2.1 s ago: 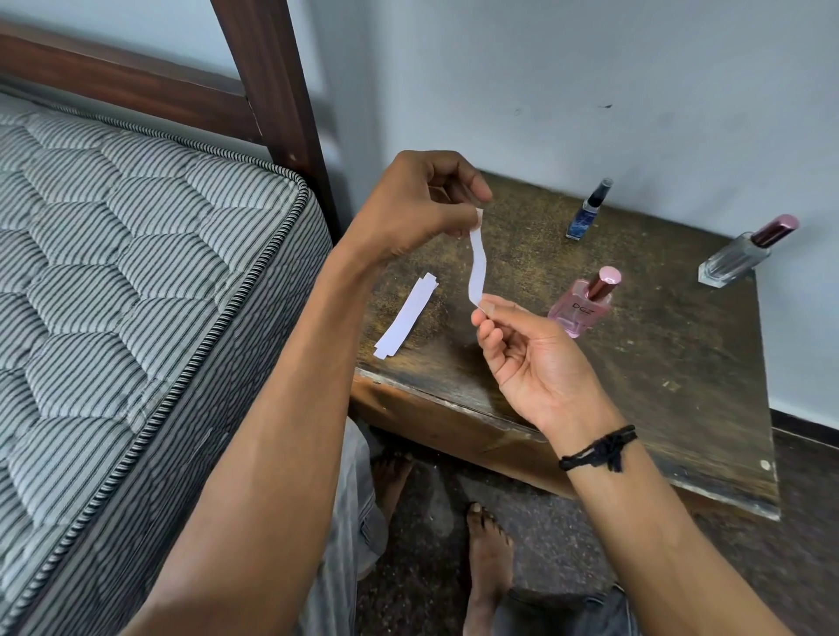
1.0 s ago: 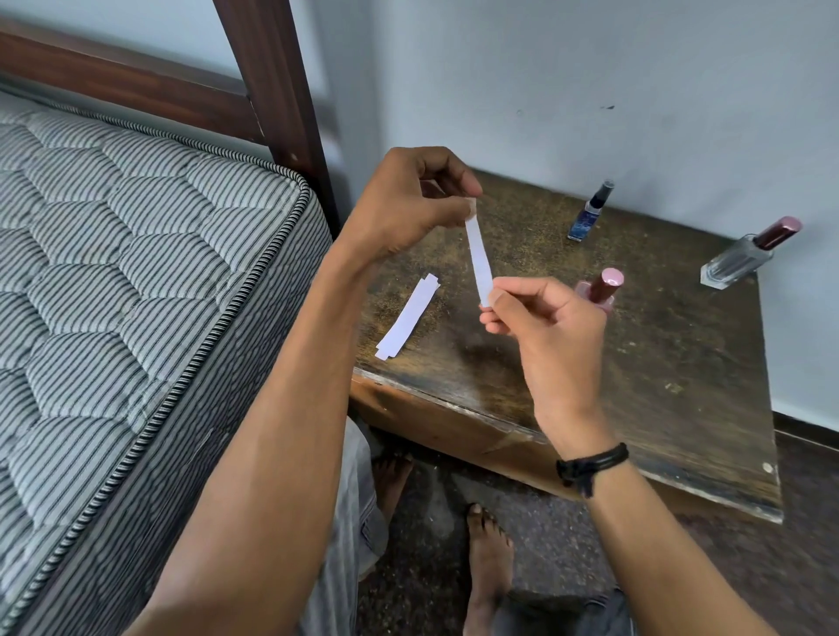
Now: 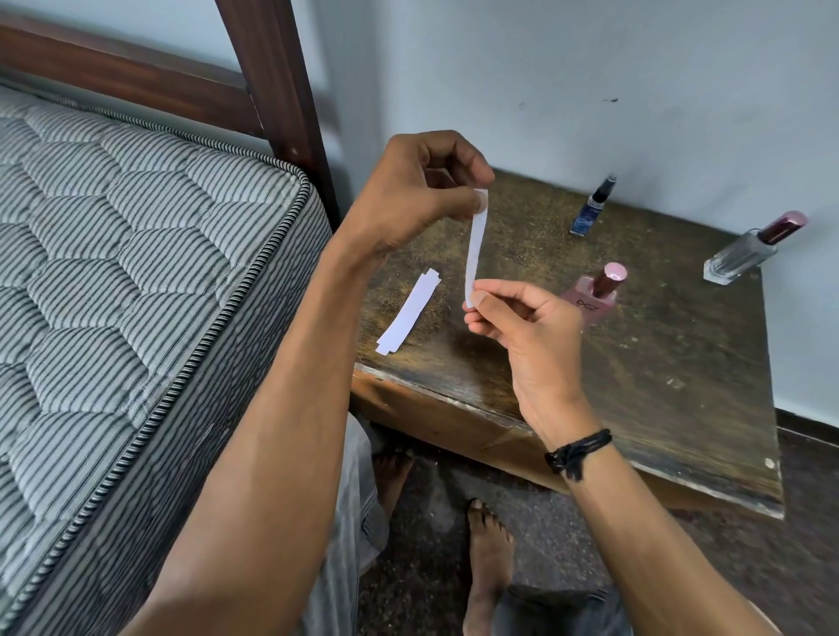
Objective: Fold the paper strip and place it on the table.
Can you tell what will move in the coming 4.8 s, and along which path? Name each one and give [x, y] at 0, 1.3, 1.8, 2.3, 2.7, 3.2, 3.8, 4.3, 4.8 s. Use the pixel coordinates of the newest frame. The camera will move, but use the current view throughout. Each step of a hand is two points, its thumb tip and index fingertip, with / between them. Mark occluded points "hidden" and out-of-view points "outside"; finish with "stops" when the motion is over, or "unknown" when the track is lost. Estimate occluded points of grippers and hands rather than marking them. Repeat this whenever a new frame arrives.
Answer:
white paper strip: [475, 249] [473, 246] [452, 237] [456, 231] [453, 225] [443, 226] stops
left hand: [478, 207]/[481, 187] [468, 204]/[466, 191] [446, 204]/[448, 186] [453, 196]/[457, 189] [459, 197]/[466, 191] [455, 201]/[461, 197] [451, 199]/[459, 195] [449, 177]/[453, 172] [403, 242]/[405, 239]
right hand: [477, 296]/[477, 285] [486, 290]/[495, 284] [465, 285]/[463, 281] [469, 281]/[467, 279] [465, 283]/[463, 283] [463, 283]/[462, 283] [461, 283]/[460, 284] [465, 284]/[464, 285] [472, 308]/[469, 309]

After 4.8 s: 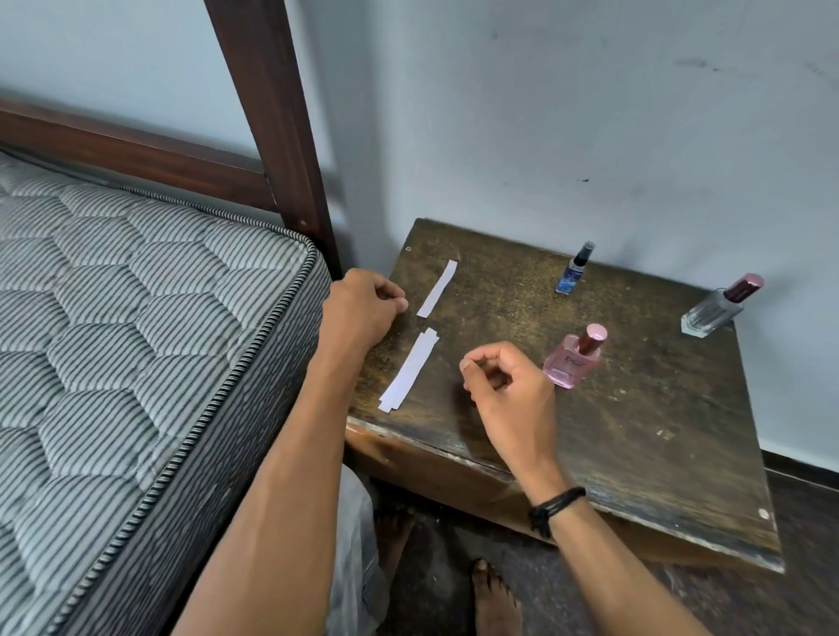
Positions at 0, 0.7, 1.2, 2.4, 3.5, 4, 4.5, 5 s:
pink perfume bottle: [574, 358] [574, 358] [569, 350] [455, 241] stops
left hand: [403, 304]/[405, 301] [420, 305]/[423, 302] [425, 307]/[421, 303] [422, 309]/[423, 302] [424, 310]/[423, 304] [427, 312]/[423, 306] stops
right hand: [469, 365]/[466, 367] [566, 400]/[599, 383] [547, 371]/[559, 355] [446, 254]/[461, 252] [448, 257]/[462, 250] [448, 260]/[465, 246] [454, 262]/[466, 250] [453, 264]/[467, 242]

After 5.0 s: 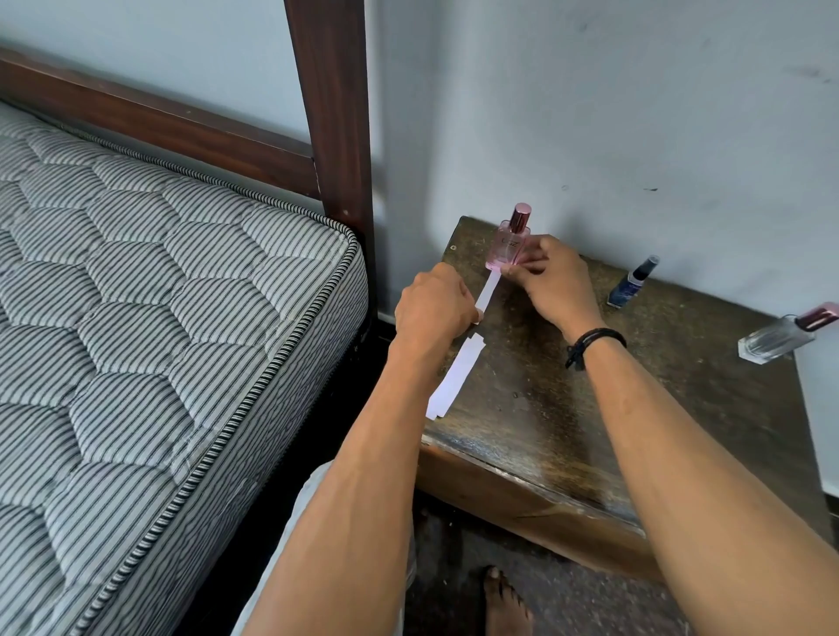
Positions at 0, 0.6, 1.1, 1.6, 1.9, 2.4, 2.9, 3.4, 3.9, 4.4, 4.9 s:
left hand: [480, 315]/[470, 307] [439, 304]/[462, 303] [464, 333]/[462, 325] [462, 340]/[457, 327] [467, 336]/[458, 325] [469, 334]/[461, 324] [457, 347]/[460, 331] [461, 348]/[462, 331] stops
right hand: [503, 268]/[517, 246] [523, 404]/[518, 403] [507, 391]/[512, 388] [438, 425]/[457, 391] [441, 417]/[457, 392] [447, 407]/[455, 395] [458, 396]/[462, 401] [457, 400]/[461, 403] [451, 403]/[442, 381] [462, 408]/[447, 395] [463, 403]/[452, 391]

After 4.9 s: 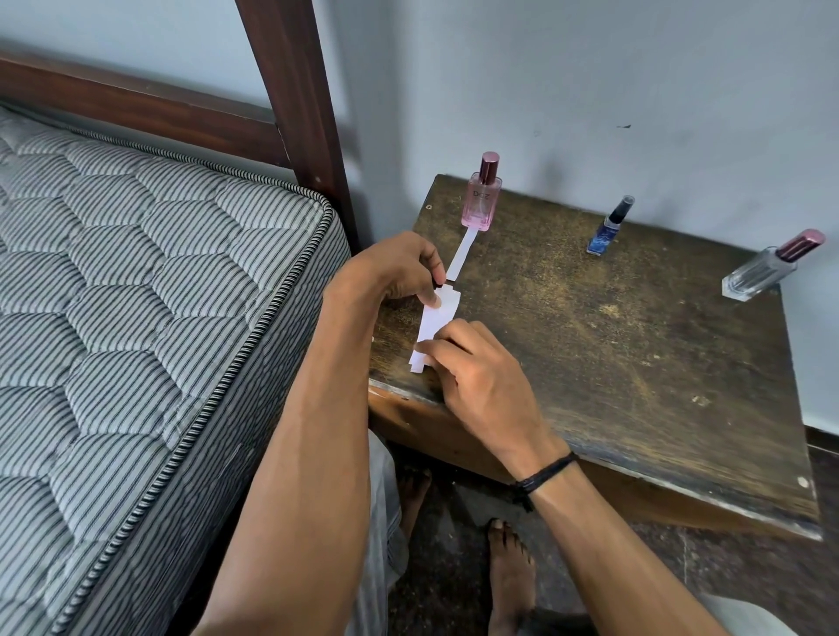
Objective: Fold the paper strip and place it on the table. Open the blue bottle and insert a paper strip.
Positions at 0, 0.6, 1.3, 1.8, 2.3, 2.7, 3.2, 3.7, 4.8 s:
stack of white paper strips: [434, 325] [431, 328] [428, 328] [455, 318] stops
white paper strip: hidden hidden [443, 324] [479, 300] [558, 320] [568, 351] stops
left hand: [439, 308]/[443, 286] [438, 309]/[442, 286] [439, 306]/[443, 286] [438, 307]/[438, 285] [504, 292]/[514, 291] [548, 328]/[561, 320] [557, 339]/[567, 312] [559, 335]/[568, 311] [563, 310]/[562, 304]
right hand: [441, 358]/[429, 347] [433, 355]/[444, 359] [448, 349]/[445, 349] [502, 307]/[493, 296] [574, 329]/[564, 319] [560, 370]/[560, 370] [555, 368]/[561, 345] [569, 355]/[572, 339] [591, 237]/[596, 242]

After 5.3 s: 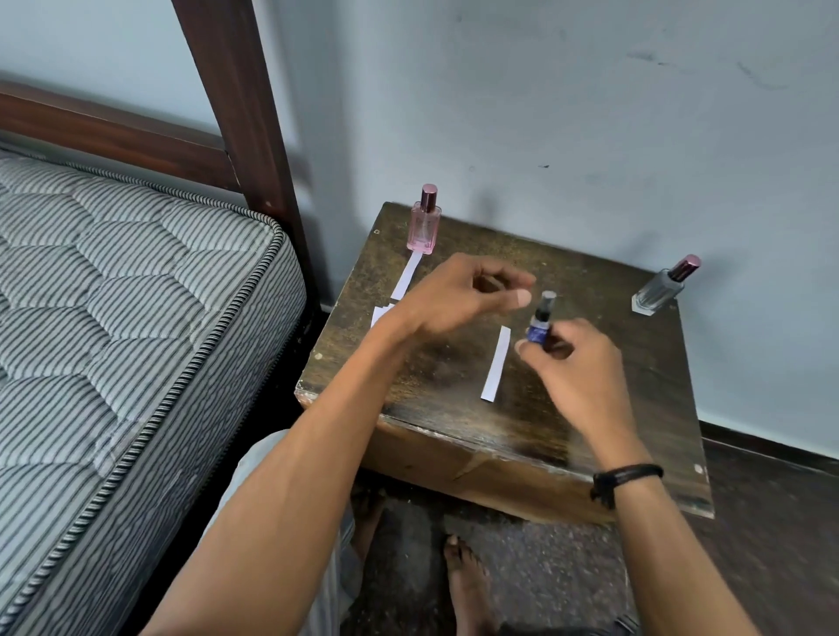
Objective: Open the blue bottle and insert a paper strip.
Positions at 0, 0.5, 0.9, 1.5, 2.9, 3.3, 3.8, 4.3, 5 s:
small blue spray bottle: [539, 327] [521, 334] [518, 330] [518, 331] [525, 344] [526, 344] [536, 342] [538, 341] [534, 368]
small clear bottle cap: [547, 300] [521, 306] [515, 303] [509, 302] [442, 253] [460, 282] [458, 323] hidden hidden
left hand: [524, 298]/[530, 285] [523, 309]/[530, 294] [514, 305]/[523, 288] [505, 305]/[513, 290] [438, 265]/[444, 247] [456, 293]/[464, 277] [455, 323]/[469, 316] [496, 341]/[508, 313] [493, 370]/[508, 327]
right hand: [520, 342]/[524, 344] [512, 350]/[516, 320] [509, 335]/[515, 315] [511, 339]/[518, 310] [517, 355]/[516, 336] [519, 354]/[522, 341] [522, 346]/[537, 302] [522, 341]/[541, 296] [517, 364]/[513, 340]

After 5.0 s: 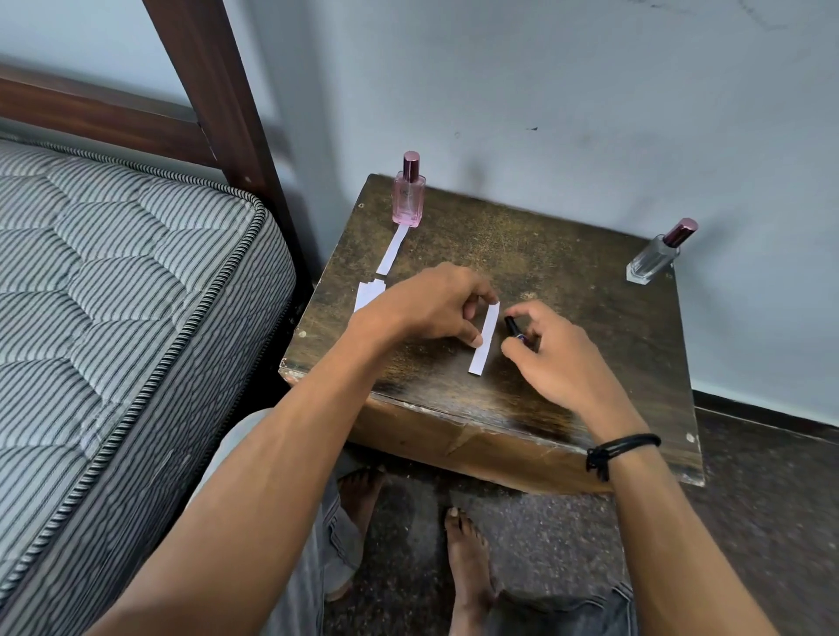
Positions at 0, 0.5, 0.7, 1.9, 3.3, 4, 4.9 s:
small blue spray bottle: [522, 340] [505, 345] [507, 350] [504, 352] [512, 344] [518, 329] [516, 335]
left hand: [480, 343]/[497, 299] [479, 347]/[490, 308] [484, 348]/[489, 306] [482, 346]/[488, 306] [474, 350]/[480, 307] [472, 358]/[490, 304] [478, 361]/[490, 303]
right hand: [504, 336]/[501, 312] [485, 339]/[490, 314] [481, 343]/[489, 320] [480, 345]/[490, 328] [497, 341]/[493, 321] [508, 332]/[502, 313] [501, 335]/[495, 314]

